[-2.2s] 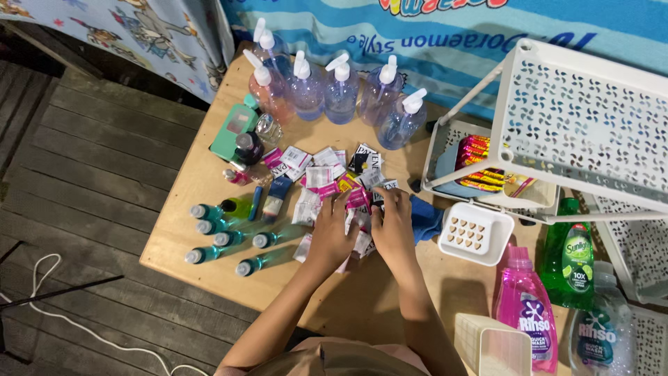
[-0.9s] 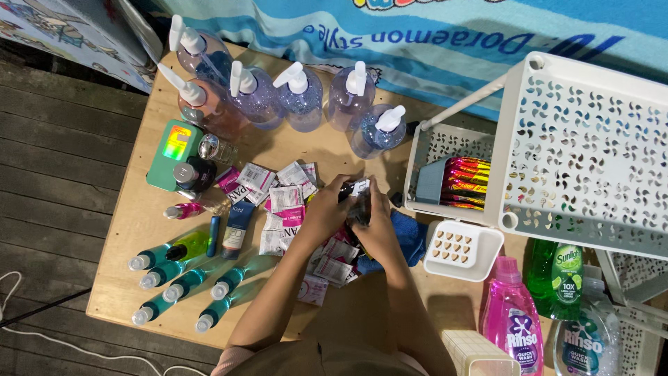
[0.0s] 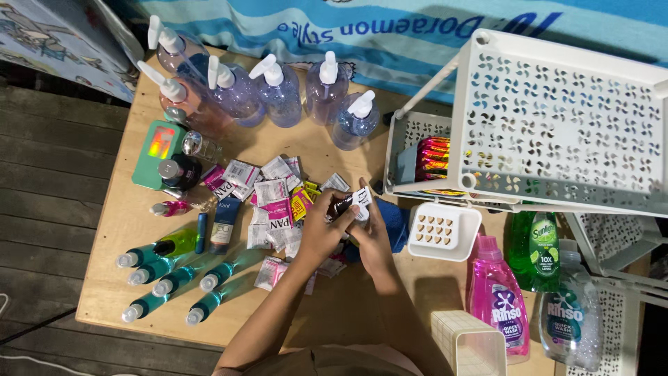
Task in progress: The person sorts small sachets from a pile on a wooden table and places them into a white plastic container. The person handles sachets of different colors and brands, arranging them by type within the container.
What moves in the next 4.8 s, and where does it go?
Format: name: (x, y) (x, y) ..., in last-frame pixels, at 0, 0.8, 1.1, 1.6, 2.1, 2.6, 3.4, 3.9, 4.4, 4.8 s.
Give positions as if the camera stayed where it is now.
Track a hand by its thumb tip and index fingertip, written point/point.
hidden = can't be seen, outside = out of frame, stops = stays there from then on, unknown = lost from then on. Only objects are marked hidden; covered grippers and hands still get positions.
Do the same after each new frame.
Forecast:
small white plastic container with heart holes: (444, 232) (444, 232) (444, 229) (438, 225) (442, 227) (453, 249) (375, 288) (376, 265) (383, 273) (383, 273)
bunch of black and white Pantene sachets: (350, 205) (436, 293) (494, 318) (498, 268) (485, 256) (494, 285) (393, 319) (389, 291) (368, 283) (371, 271)
left hand: (356, 209)/(345, 201) (396, 239)/(396, 229) (420, 245)/(422, 228) (418, 240)/(412, 206) (417, 231)/(420, 205) (424, 257)/(426, 225) (342, 292)/(338, 269) (343, 263)/(341, 242) (361, 285)/(353, 252) (314, 254)/(301, 231)
right hand: (347, 222)/(361, 182) (431, 295)/(442, 274) (486, 320)/(495, 294) (487, 271)/(488, 242) (476, 254)/(472, 233) (484, 285)/(481, 258) (392, 316)/(395, 290) (382, 286)/(392, 265) (370, 280)/(376, 261) (366, 269)/(367, 244)

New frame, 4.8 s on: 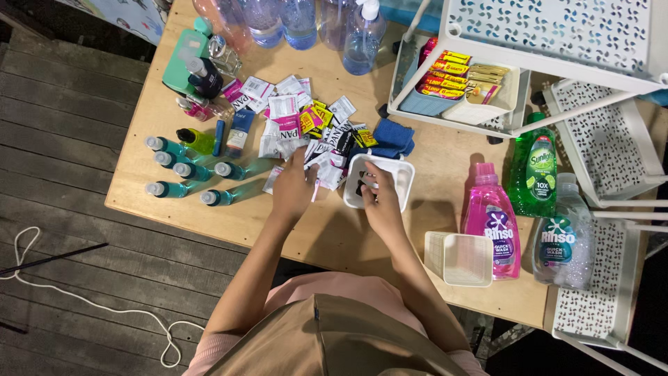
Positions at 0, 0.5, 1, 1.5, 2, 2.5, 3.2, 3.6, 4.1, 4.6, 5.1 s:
yellow and black promo sachet: (365, 138) (365, 138) (365, 138) (365, 138) (377, 149) (370, 185) (380, 188) (381, 182) stops
black and white PAN sachet: hidden hidden hidden hidden (360, 135) (350, 169) (367, 187) (367, 193) (368, 192) (365, 179) (383, 185)
left hand: (315, 166)/(304, 145) (343, 179)/(348, 155) (351, 148)/(341, 120) (357, 136)/(346, 108) (366, 146)/(361, 129) (366, 170)/(354, 164) (363, 199)/(364, 173) (358, 200)/(363, 178) (360, 195)/(364, 177) (358, 184)/(363, 162) (344, 172)/(349, 162)
right hand: (364, 188)/(366, 163) (357, 197)/(369, 165) (370, 167)/(370, 149) (373, 158)/(373, 138) (371, 159)/(384, 139) (383, 181)/(384, 163) (391, 196)/(383, 183) (386, 210)/(378, 186) (383, 212)/(379, 186) (378, 192)/(381, 175) (387, 196)/(395, 182)

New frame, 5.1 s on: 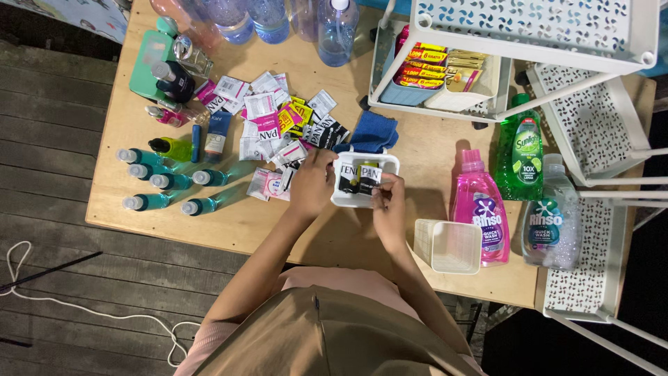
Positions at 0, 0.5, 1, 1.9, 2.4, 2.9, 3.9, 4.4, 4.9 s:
black and white PAN sachet: (369, 180) (360, 180) (354, 179) (349, 175) stops
stack of black Pantene sachets: hidden hidden hidden (328, 136) (328, 136) (318, 140) (330, 151) (328, 148) (341, 150)
left hand: (329, 170)/(333, 158) (349, 190)/(344, 167) (342, 183)/(343, 166) (289, 164)/(289, 150) (289, 168)/(288, 156) (290, 146)/(284, 134) (315, 148)/(311, 132) (315, 134)/(306, 114) (317, 140)/(316, 129)
right hand: (375, 190)/(382, 175) (370, 191)/(367, 169) (370, 200)/(358, 177) (326, 177)/(322, 162) (313, 167)/(307, 151) (325, 142)/(319, 124) (329, 160)/(341, 135) (323, 145)/(332, 133) (333, 143)/(337, 134)

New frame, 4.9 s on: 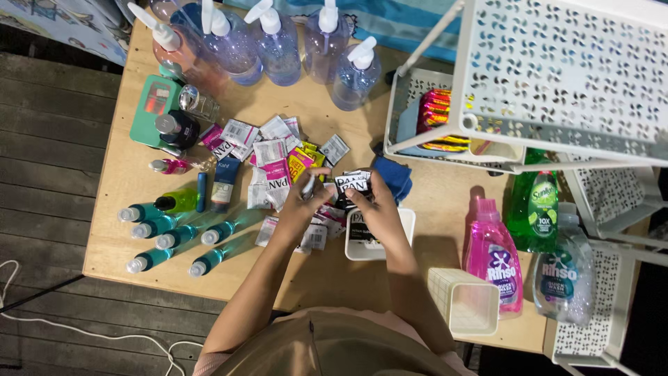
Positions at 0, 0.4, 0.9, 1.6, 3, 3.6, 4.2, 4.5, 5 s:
stack of black Pantene sachets: (352, 188) (357, 209) (354, 219) (350, 229) (350, 245) (356, 248) (352, 222) (352, 222) (328, 206)
left hand: (332, 189)/(330, 174) (344, 197)/(361, 193) (364, 229)/(364, 220) (359, 248)/(357, 225) (356, 261)/(350, 230) (352, 265)/(359, 222) (361, 228)/(364, 221) (361, 223)/(362, 220) (327, 203)/(319, 193)
right hand: (348, 191)/(352, 181) (363, 217)/(367, 194) (373, 252)/(381, 225) (390, 233)/(384, 222) (370, 254)/(362, 236) (385, 252)/(380, 217) (377, 230)/(373, 215) (368, 238)/(374, 221) (372, 231)/(375, 215)

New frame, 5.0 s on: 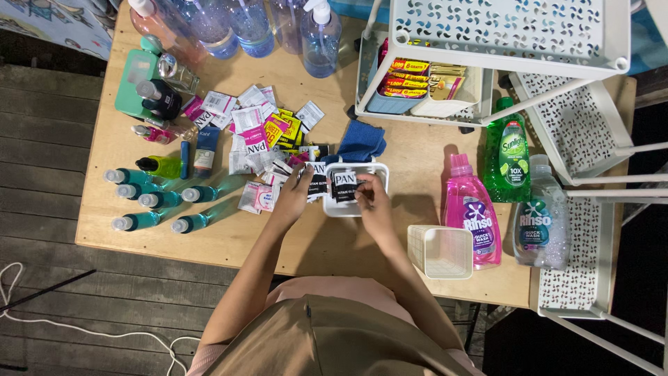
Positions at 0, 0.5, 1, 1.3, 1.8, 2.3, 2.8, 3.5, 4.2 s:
stack of black Pantene sachets: (315, 180) (320, 181) (355, 184) (353, 198) (356, 207) (355, 208) (353, 209) (338, 183) (314, 179)
left hand: (309, 168)/(304, 164) (315, 169)/(312, 164) (354, 180)/(346, 172) (350, 208)/(352, 190) (351, 217)/(356, 192) (351, 217)/(355, 193) (353, 216)/(353, 199) (337, 194)/(341, 186) (323, 181)/(319, 174)
right hand: (355, 195)/(357, 179) (348, 202)/(340, 182) (370, 193)/(373, 170) (383, 191)/(378, 168) (376, 210)/(367, 185) (368, 216)/(367, 180) (359, 218)/(363, 180) (368, 196)/(363, 174) (364, 192)/(365, 179)

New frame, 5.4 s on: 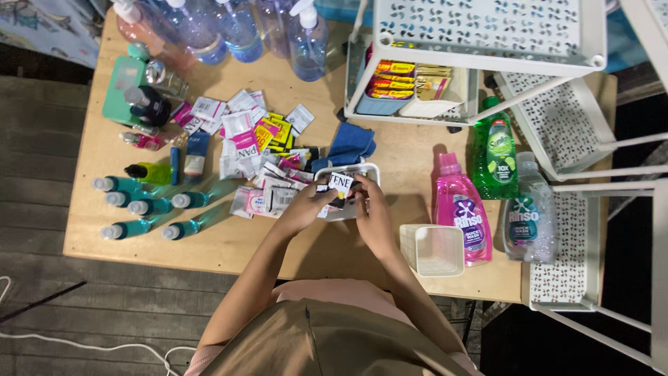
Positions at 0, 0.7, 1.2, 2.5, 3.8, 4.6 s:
left hand: (334, 192)/(331, 182) (351, 205)/(345, 184) (352, 208)/(343, 182) (331, 198)/(321, 179) (344, 191)/(338, 177) (324, 182)/(322, 163)
right hand: (357, 196)/(357, 177) (368, 188)/(371, 171) (370, 215)/(361, 189) (363, 216)/(354, 210) (366, 191)/(367, 182) (358, 197)/(359, 189)

